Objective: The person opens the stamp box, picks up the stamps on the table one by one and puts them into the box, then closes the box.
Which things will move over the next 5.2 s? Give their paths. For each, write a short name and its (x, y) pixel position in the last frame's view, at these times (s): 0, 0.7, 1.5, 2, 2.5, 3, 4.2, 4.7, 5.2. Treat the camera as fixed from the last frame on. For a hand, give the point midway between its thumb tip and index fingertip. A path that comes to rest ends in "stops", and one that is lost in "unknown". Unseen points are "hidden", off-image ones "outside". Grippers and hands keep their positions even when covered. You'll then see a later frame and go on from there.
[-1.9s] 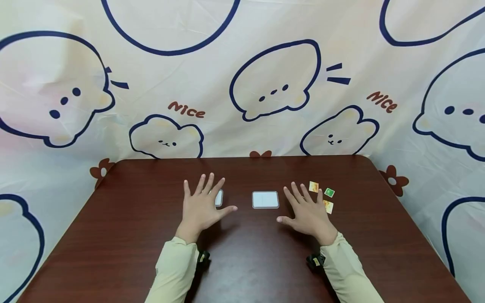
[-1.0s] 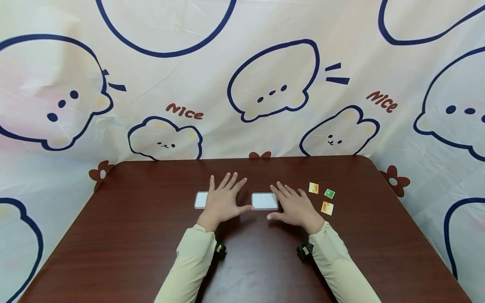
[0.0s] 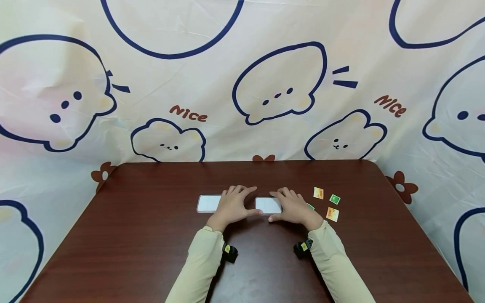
clear plastic box lid: (268, 205) (268, 205) (267, 205) (267, 203) (267, 205) (270, 223) (270, 243) stops
left hand: (255, 200) (258, 204) (256, 206) (255, 205) (255, 205) (255, 205) (256, 204) (254, 203) (242, 196)
right hand: (264, 206) (264, 206) (263, 206) (263, 203) (266, 206) (266, 223) (267, 243) (266, 235) (259, 215)

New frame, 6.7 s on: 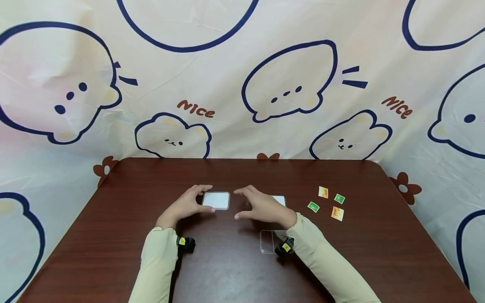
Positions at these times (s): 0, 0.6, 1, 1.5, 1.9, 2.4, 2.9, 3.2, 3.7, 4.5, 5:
clear plastic box lid: (216, 200) (216, 200) (216, 200) (216, 200) (216, 201) (216, 198) (216, 201) (216, 210) (215, 228) (213, 243) (213, 244)
right hand: (230, 205) (218, 201) (216, 199) (216, 201) (217, 200) (217, 199) (219, 202) (218, 211) (218, 229) (216, 244) (215, 244)

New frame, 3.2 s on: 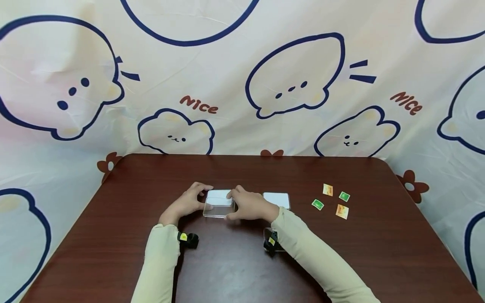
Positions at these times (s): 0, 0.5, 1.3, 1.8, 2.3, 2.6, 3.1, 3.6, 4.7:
clear plastic box lid: (219, 208) (219, 226) (216, 243) (216, 243) (216, 243) (217, 244) (212, 242) stops
left hand: (208, 197) (209, 197) (209, 198) (208, 198) (208, 198) (208, 198) (208, 196) (203, 187) (258, 193)
right hand: (221, 208) (221, 227) (219, 241) (218, 241) (217, 240) (217, 240) (221, 233) (242, 217) (316, 202)

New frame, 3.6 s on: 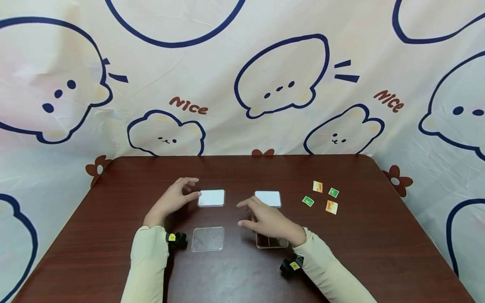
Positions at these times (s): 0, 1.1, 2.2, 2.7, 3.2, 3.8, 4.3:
orange and yellow stamp: (332, 207) (332, 207) (332, 207) (332, 206) (332, 208) (332, 208) (321, 204)
left hand: (195, 188) (249, 192) (255, 198) stops
right hand: (233, 215) (306, 198) (326, 205) (325, 207) (326, 208) (325, 209) (313, 203)

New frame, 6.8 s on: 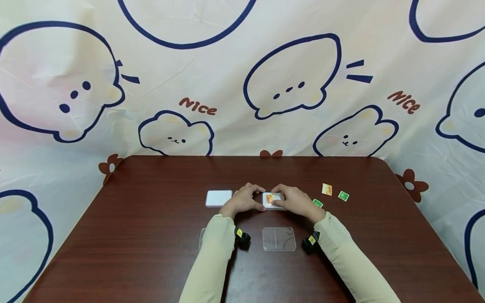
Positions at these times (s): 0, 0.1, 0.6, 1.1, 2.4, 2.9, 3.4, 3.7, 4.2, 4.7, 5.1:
right hand: (267, 198) (271, 197) (299, 190) (320, 190) (323, 192) (323, 188) (321, 189) (320, 190) (318, 191) (319, 195) (321, 195)

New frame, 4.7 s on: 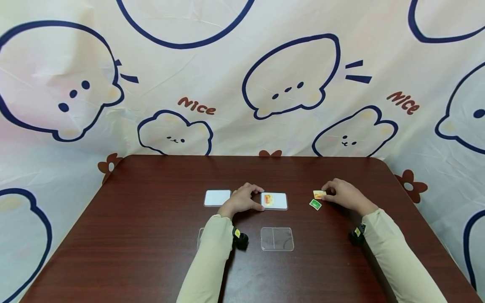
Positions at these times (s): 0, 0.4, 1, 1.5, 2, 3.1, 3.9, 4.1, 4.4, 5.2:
orange and yellow stamp: (320, 194) (321, 196) (321, 195) (317, 191) (306, 187) (281, 198) stops
right hand: (318, 195) (320, 195) (321, 194) (318, 192) (308, 189) (281, 202) (281, 204) (281, 205) (281, 204) (275, 200)

